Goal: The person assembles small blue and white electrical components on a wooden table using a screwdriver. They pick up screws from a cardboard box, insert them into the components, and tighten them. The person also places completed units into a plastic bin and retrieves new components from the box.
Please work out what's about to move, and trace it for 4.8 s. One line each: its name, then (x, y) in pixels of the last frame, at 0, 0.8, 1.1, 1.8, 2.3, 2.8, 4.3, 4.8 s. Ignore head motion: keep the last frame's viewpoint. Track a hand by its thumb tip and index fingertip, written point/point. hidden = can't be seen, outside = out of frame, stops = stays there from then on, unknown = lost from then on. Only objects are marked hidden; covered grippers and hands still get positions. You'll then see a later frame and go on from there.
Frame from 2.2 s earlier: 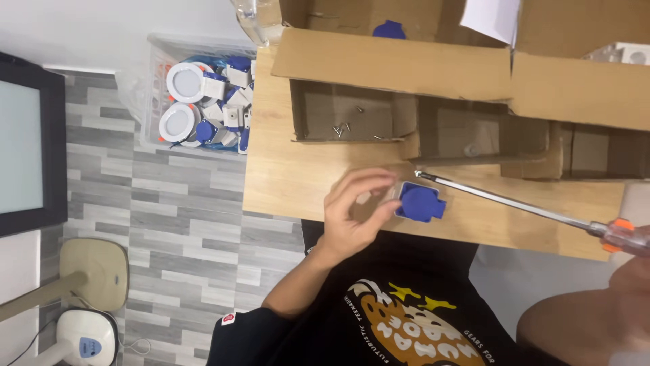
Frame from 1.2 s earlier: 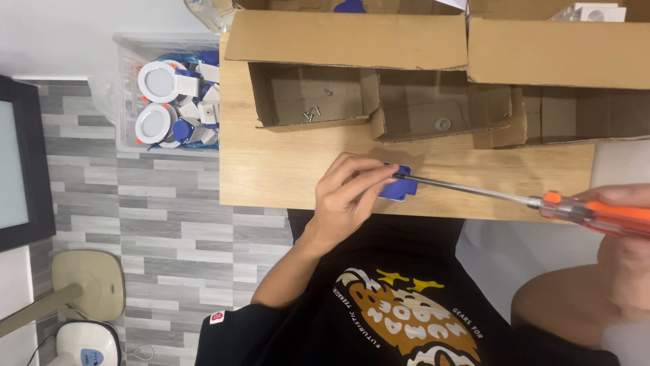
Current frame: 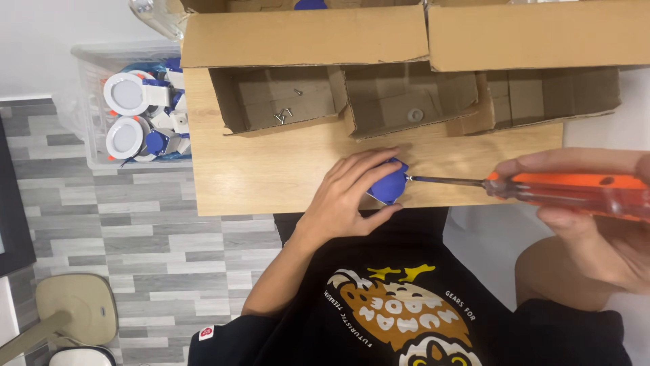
orange-handled screwdriver: (513, 187) (467, 167) (474, 172) (476, 171) (481, 187) (480, 188) (475, 192) (478, 205)
small silver screw: (408, 178) (407, 175) (409, 172) (413, 174) (421, 173) (428, 174) stops
right hand: (547, 207)/(520, 162) (449, 180)/(511, 123) (451, 201)/(515, 131) (432, 191)/(515, 150) (486, 213)/(505, 166) (455, 221)/(494, 167) (454, 199)/(489, 185) (521, 211)/(492, 209)

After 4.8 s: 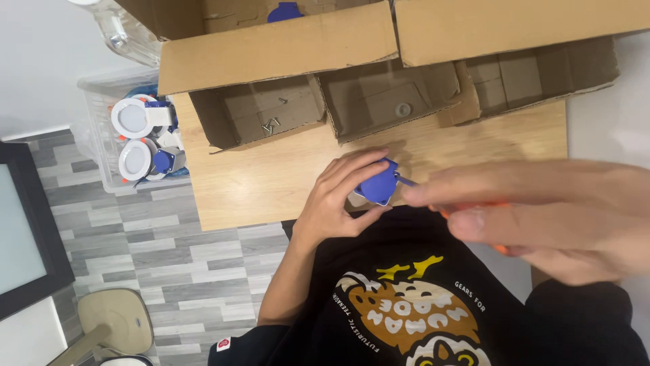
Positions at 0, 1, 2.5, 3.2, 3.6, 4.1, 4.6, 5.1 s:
orange-handled screwdriver: (447, 208) (446, 212) (373, 122) (332, 106) (400, 118) (504, 161) (494, 180) (490, 197)
blue and white socket: (377, 183) (377, 182) (370, 185) (372, 187) (369, 193) (368, 201) stops
small silver screw: (282, 101) (282, 101) (282, 101) (281, 104) (285, 111) (337, 149) (340, 169) (344, 183)
left hand: (392, 204)/(387, 166) (391, 203)/(387, 166) (381, 209)/(377, 172) (382, 208)/(380, 171) (389, 227)/(374, 185) (305, 196)/(301, 187) (333, 190)/(327, 184) (335, 201)/(330, 193)
right hand: (497, 210)/(452, 215) (485, 221)/(437, 196) (408, 140)/(398, 101) (349, 125)/(373, 98) (449, 127)/(481, 91) (613, 195)/(564, 147) (587, 212)/(545, 175) (579, 229)/(534, 187)

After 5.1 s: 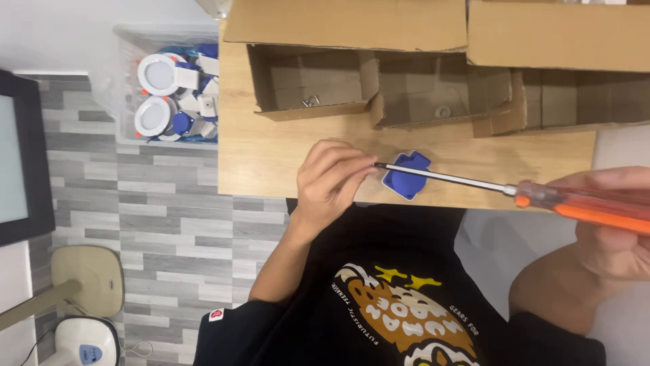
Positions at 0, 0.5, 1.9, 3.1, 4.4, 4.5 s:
orange-handled screwdriver: (528, 194) hidden (511, 205) (508, 208) stops
small silver screw: (375, 164) hidden (429, 185) stops
left hand: (377, 169)/(375, 159) (418, 211)/(427, 181) (399, 202)/(418, 167) stops

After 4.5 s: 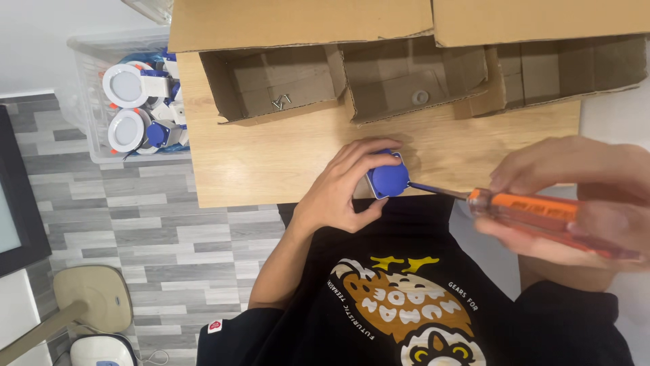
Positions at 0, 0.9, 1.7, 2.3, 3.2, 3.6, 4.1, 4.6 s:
right hand: (492, 236)/(507, 196) (545, 239)/(491, 211) (505, 251)/(514, 201) (545, 213)/(487, 193) (562, 244)/(482, 198) (534, 221)/(496, 217) (552, 239)/(476, 207) (491, 242)/(540, 218)

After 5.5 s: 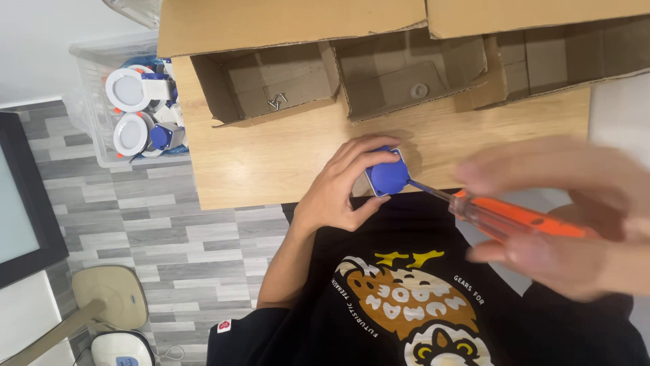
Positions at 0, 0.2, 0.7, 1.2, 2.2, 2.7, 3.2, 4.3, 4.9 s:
orange-handled screwdriver: (473, 208) (474, 215) (469, 201) (521, 207) hidden (474, 120) (494, 166) (529, 225) (574, 230)
blue and white socket: (387, 174) (387, 174) (388, 173) (391, 173) (395, 171) (390, 177) (386, 184) (386, 184) (393, 191)
small silver screw: hidden hidden hidden hidden hidden (320, 106) (321, 159) (366, 227) (433, 215)
left hand: (388, 193)/(396, 159) (387, 192)/(395, 159) (395, 194)/(394, 156) (395, 192)/(394, 153) (383, 172)/(381, 140) (390, 218)/(370, 149) (302, 186)/(293, 162) (363, 233)/(363, 234) (385, 223)/(410, 205)
right hand: (502, 249)/(483, 192) (524, 256)/(456, 214) (499, 235)/(477, 186) (539, 197)/(514, 193) unknown

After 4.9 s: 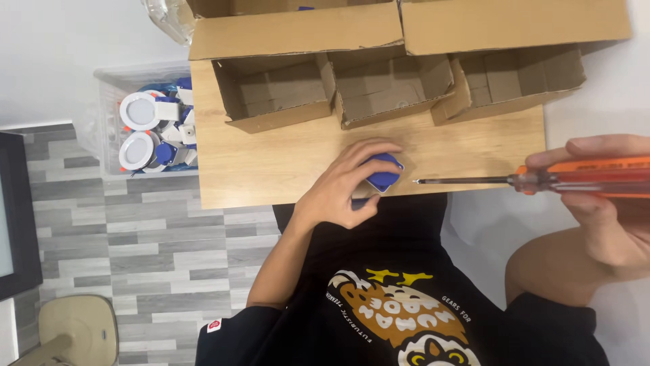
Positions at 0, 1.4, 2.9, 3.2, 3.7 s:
orange-handled screwdriver: (533, 180) (475, 150) (478, 164) stops
small silver screw: (417, 181) (405, 168) stops
left hand: (375, 196)/(397, 174) (388, 190)/(394, 155) stops
right hand: (574, 184)/(574, 145) (487, 167)/(548, 103) (492, 187)/(528, 146) (488, 191)/(524, 138) (441, 194)/(519, 128)

